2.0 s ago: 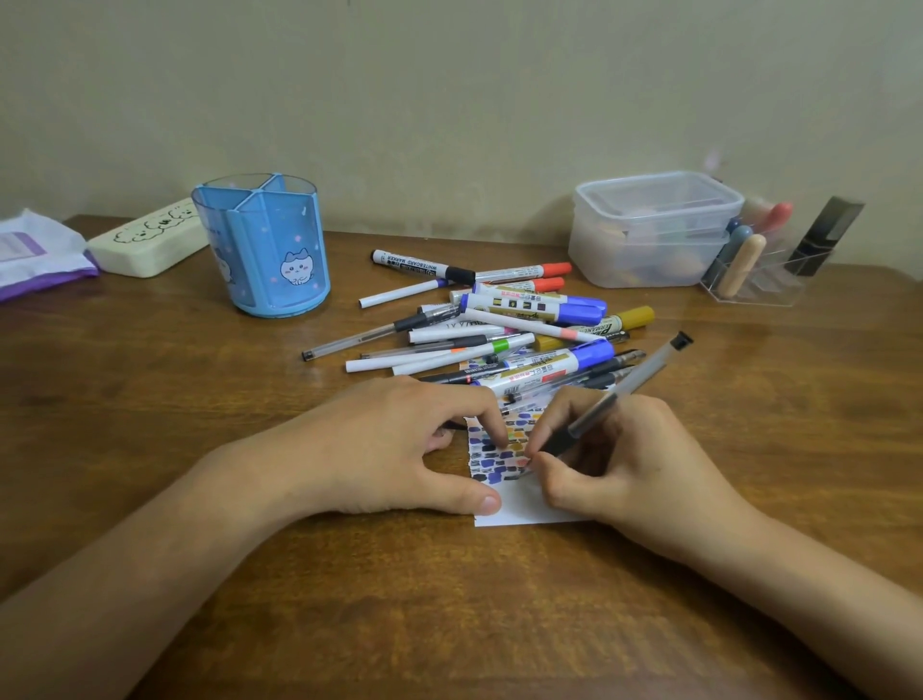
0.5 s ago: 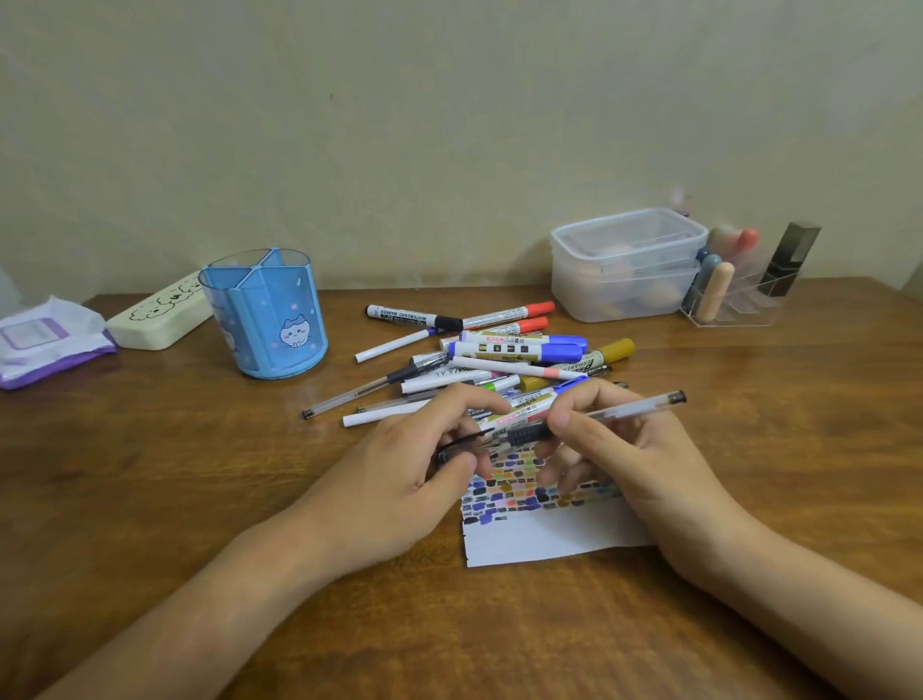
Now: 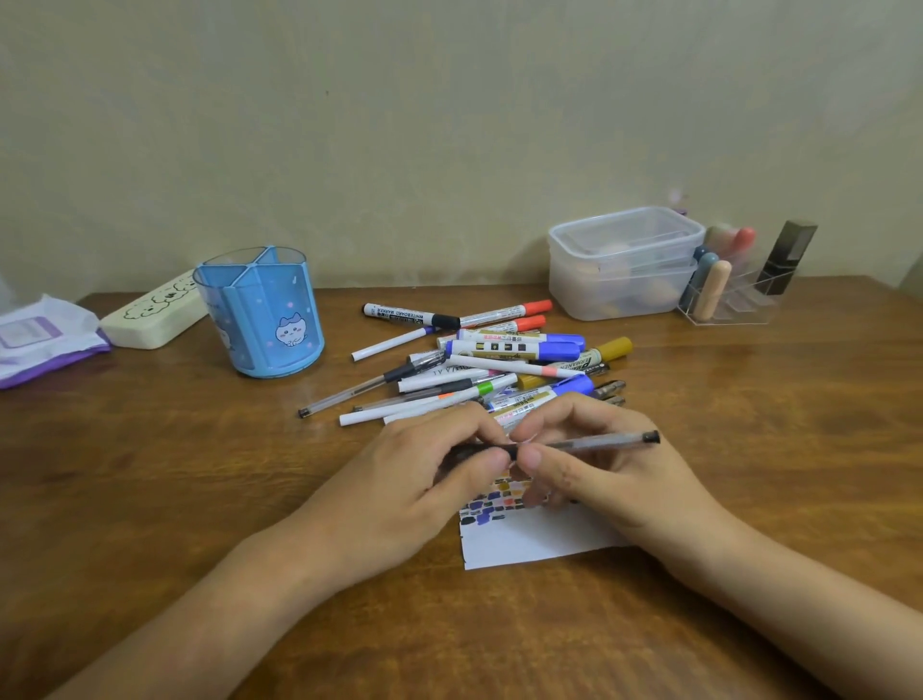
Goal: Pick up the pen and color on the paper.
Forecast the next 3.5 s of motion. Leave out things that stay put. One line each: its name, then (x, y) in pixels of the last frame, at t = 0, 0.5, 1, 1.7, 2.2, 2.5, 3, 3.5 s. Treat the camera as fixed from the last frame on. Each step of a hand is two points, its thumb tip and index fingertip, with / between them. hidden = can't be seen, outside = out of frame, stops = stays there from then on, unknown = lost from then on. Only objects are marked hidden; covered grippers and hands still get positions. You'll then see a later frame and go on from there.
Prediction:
clear gel pen with black grip: (548, 447) (505, 438) (504, 440) (515, 429) (388, 353) (244, 388) (243, 422) (238, 437)
left hand: (515, 454)/(519, 462) (495, 443)/(500, 439) (491, 436)/(481, 455) (500, 437)/(521, 420) (387, 369)/(397, 362) (255, 391)/(260, 382) (262, 426)/(250, 409) (285, 410)/(255, 404)
right hand: (523, 453)/(519, 445) (536, 429)/(532, 452) (539, 426)/(545, 469) (554, 394)/(554, 476) (584, 367)/(560, 399) (572, 413)/(543, 379) (556, 435)/(539, 421) (560, 432)/(547, 431)

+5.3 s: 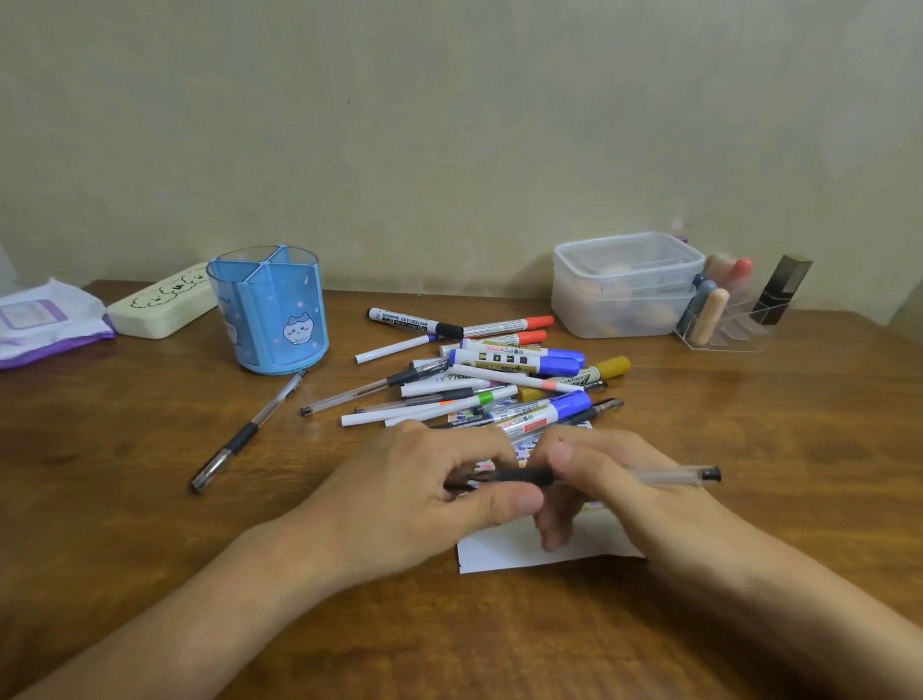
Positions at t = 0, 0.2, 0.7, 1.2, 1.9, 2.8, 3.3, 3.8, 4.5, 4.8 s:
clear gel pen with black grip: (584, 475) (616, 437) (587, 456) stops
left hand: (553, 494)/(522, 481) (505, 515)/(483, 458) (501, 554)/(502, 472) (498, 553)/(496, 476) stops
right hand: (488, 436)/(493, 505) (552, 415)/(514, 441) (522, 501)/(520, 506) (518, 507)/(521, 515) stops

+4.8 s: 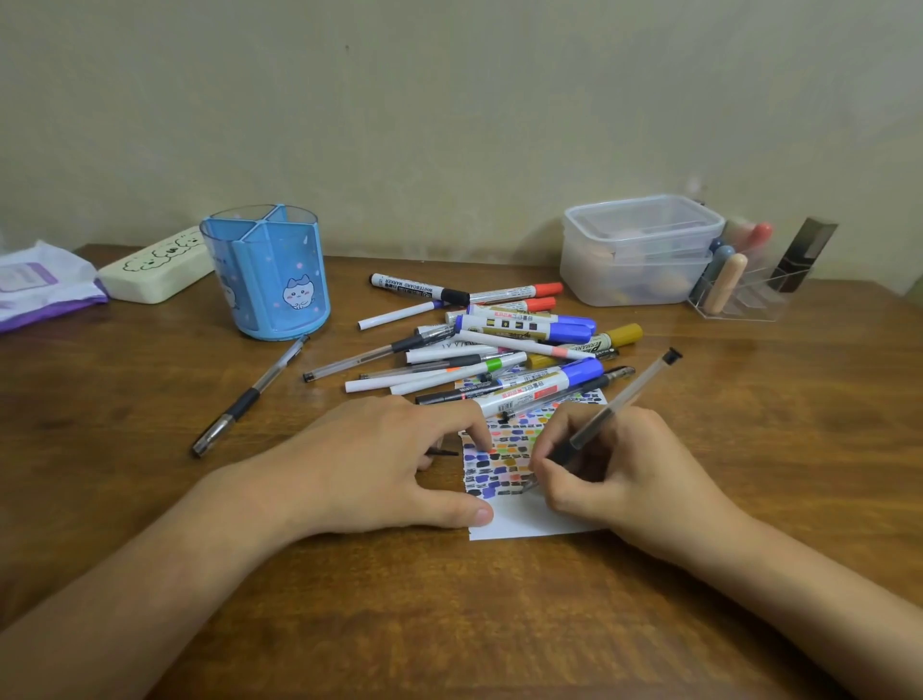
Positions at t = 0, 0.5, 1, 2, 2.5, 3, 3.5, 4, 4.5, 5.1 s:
clear gel pen with black grip: (601, 420) (601, 420) (599, 424) (603, 420) (618, 401) (600, 395) (566, 407) (529, 406) (519, 409) (515, 419)
left hand: (508, 517)/(504, 440) (508, 515)/(504, 440) (508, 516)/(502, 440) (511, 519)/(508, 438) (456, 412)/(475, 439) (491, 437)/(510, 419) (502, 437)/(527, 414) (499, 410)/(492, 428) (502, 409)/(497, 412) (503, 432)/(503, 425)
right hand: (536, 473)/(539, 479) (535, 474)/(538, 478) (533, 472)/(535, 480) (536, 468)/(541, 478) (540, 430)/(546, 432) (571, 384)/(560, 408) (555, 419)/(546, 410) (548, 424)/(538, 400) (553, 427)/(542, 417) (553, 423)/(550, 431)

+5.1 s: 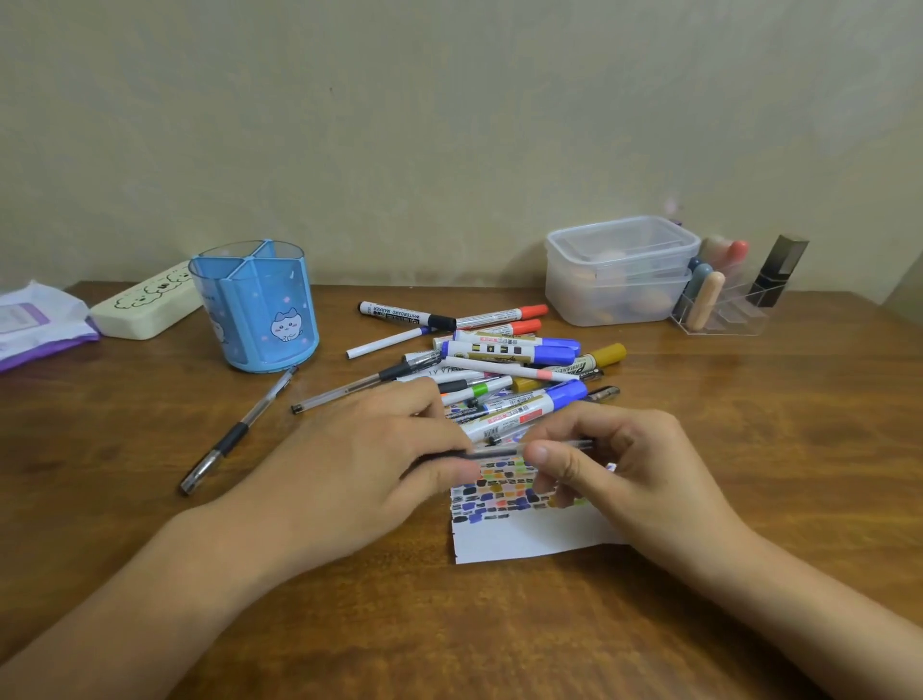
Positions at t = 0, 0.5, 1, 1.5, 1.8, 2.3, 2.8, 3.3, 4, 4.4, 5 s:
clear gel pen with black grip: (490, 452) (263, 387) (249, 419) (250, 414) (245, 420) (235, 432) stops
clear gel pen with black grip: (551, 416) (551, 416) (551, 416) (540, 421) (543, 423) (553, 426) (585, 417) (537, 455) (545, 469) (591, 434) (583, 435)
white marker with blue cap: (521, 411) (521, 411) (521, 411) (521, 411) (512, 410) (515, 418) (520, 446) stops
left hand: (483, 462)/(486, 453) (290, 388)/(291, 376) (284, 410)/(277, 407) (282, 414)/(267, 412) (306, 403)/(282, 408) (478, 476)/(496, 434) (506, 498)/(518, 438) (499, 460)/(516, 462) (523, 470)/(502, 503) (495, 529)/(486, 480) (493, 548)/(498, 490)
right hand: (532, 451)/(530, 458) (571, 406)/(545, 372) (563, 428)/(537, 381) (554, 435)/(542, 422) (548, 440)/(534, 428) (553, 434)/(542, 432) (576, 385)/(570, 395) (523, 431)/(520, 453) (543, 452)/(515, 470) (539, 430)/(536, 453) (524, 482)/(525, 480)

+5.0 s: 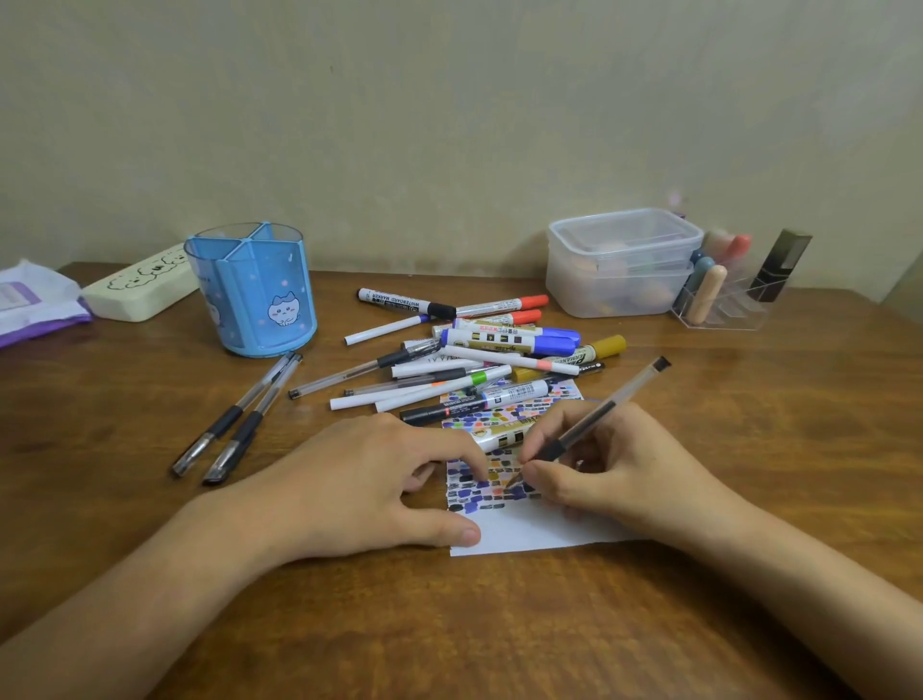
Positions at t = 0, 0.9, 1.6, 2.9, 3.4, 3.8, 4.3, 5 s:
left hand: (491, 535)/(497, 478) (492, 532)/(513, 468) (490, 532)/(509, 468) stops
right hand: (523, 470)/(524, 468) (527, 482)/(534, 488) stops

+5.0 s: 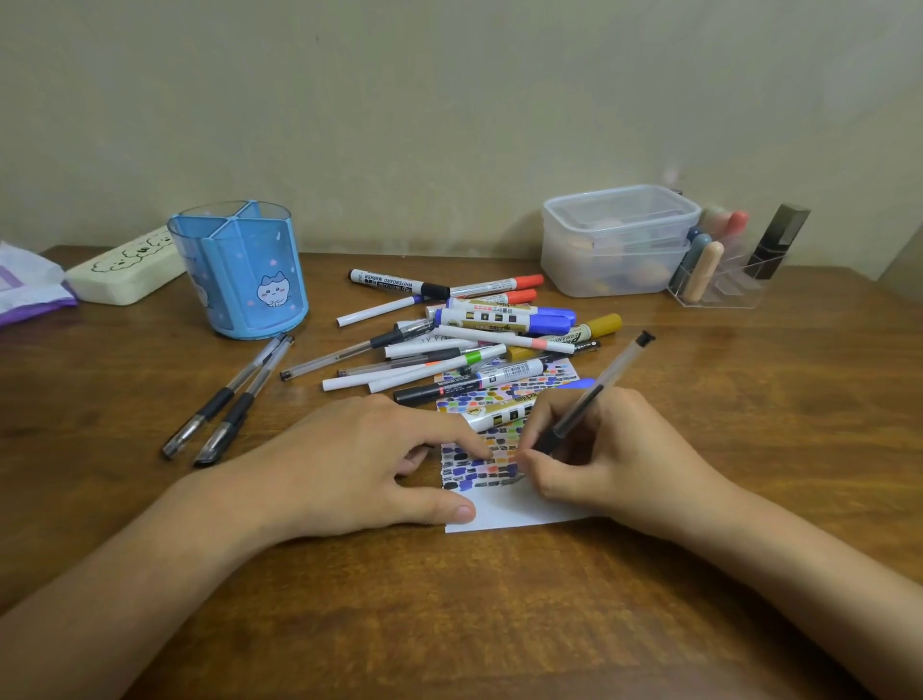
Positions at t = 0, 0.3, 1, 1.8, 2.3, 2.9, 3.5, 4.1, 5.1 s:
clear gel pen with black grip: (581, 406) (580, 403) (581, 408) (606, 366) (567, 379) (512, 380) (494, 405) (338, 278) (256, 391)
left hand: (484, 511)/(501, 448) (484, 510)/(503, 449) (483, 510)/(505, 447) (417, 357)/(450, 352) (466, 418)/(502, 366) (456, 401)/(473, 384) (471, 403)/(484, 407) (335, 302)/(355, 295) (300, 390)/(286, 392)
right hand: (519, 462)/(526, 468) (519, 461)/(526, 467) (516, 462)/(524, 469) (546, 371)/(553, 382) (548, 380)/(528, 381) (560, 358)/(541, 360) (535, 393)/(515, 411) (548, 397)/(529, 368) (546, 406)/(524, 386)

